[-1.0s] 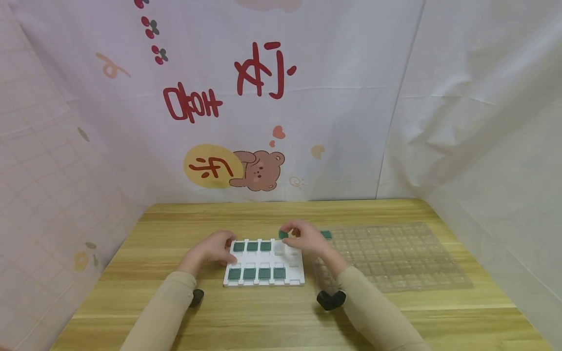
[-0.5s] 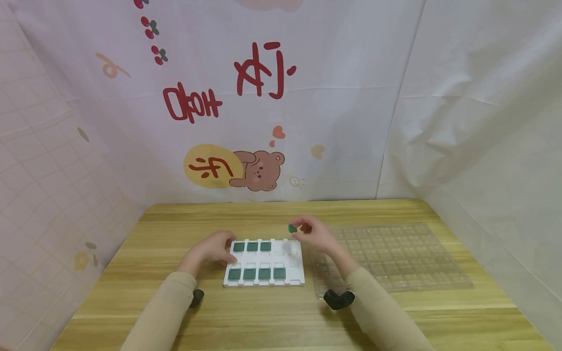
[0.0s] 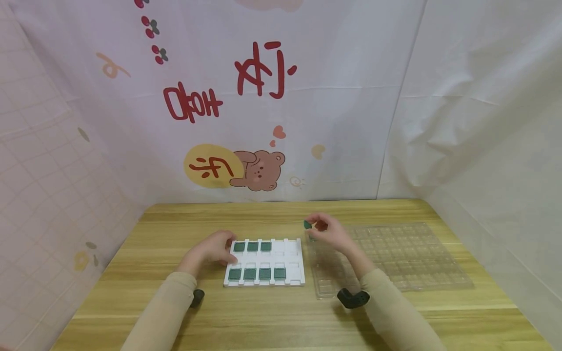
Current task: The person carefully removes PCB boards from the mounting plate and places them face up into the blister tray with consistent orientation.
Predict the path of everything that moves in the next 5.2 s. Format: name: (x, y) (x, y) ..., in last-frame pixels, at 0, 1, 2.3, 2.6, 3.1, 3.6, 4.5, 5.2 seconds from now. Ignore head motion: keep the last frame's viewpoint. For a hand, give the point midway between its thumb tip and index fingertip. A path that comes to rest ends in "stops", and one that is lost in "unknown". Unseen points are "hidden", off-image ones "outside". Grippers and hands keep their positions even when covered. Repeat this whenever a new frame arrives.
small green square PCB: (307, 224) (333, 220) (340, 231) stops
right hand: (308, 228) (333, 222) (340, 232) (340, 233) (339, 233) (339, 234) (335, 228) (317, 228)

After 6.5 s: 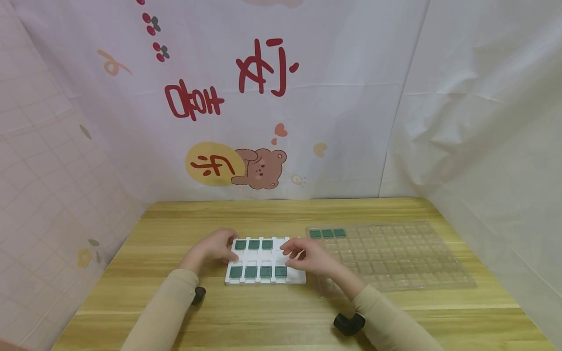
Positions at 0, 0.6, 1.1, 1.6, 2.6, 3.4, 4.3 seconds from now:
right hand: (284, 259) (280, 267) (279, 273) (280, 275) (279, 275) (280, 274) (276, 271)

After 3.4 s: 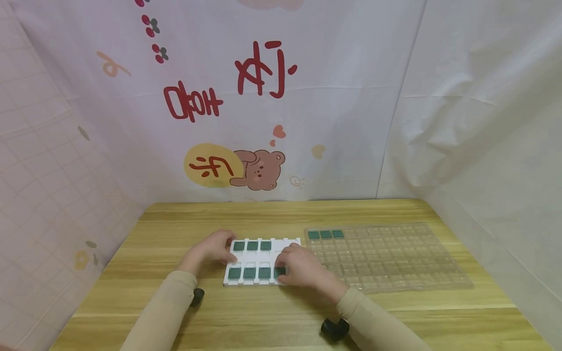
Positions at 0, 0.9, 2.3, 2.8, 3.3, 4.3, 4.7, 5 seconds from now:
small green square PCB: (279, 272) (275, 267) (304, 237) (311, 235) (313, 238) (316, 242) stops
right hand: (279, 275) (275, 272) (304, 240) (311, 239) (315, 239) (317, 246) stops

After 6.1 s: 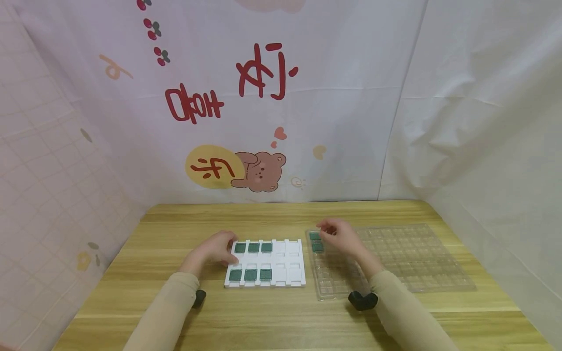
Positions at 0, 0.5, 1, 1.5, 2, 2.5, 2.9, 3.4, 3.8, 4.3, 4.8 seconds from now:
right hand: (320, 232) (307, 231) (289, 236) (277, 240) (268, 242) (265, 245) (264, 248) stops

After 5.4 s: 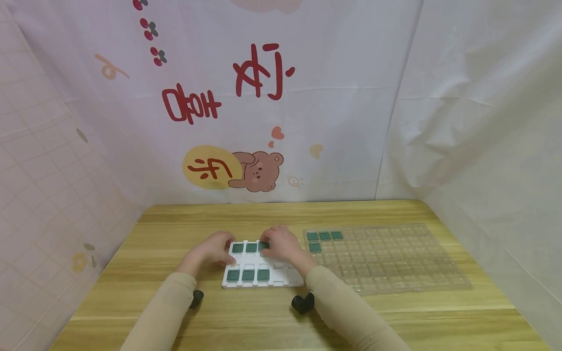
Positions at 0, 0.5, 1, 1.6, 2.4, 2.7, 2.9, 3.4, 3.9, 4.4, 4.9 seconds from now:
small green square PCB: (263, 246) (265, 243) (266, 239) (280, 238) (305, 232) (311, 234) (315, 236) (324, 240) (327, 242) stops
right hand: (262, 249) (263, 245) (264, 242) (278, 241) (304, 235) (310, 237) (315, 238) (324, 242) (328, 245) stops

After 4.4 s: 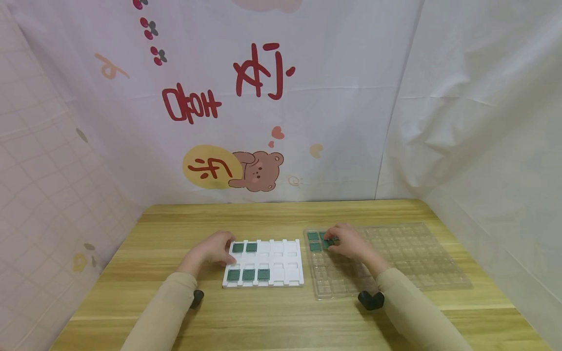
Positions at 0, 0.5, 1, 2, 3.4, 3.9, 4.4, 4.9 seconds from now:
right hand: (328, 246) (328, 247) (328, 246) (329, 231) (285, 239) (272, 257) (264, 270) (263, 276)

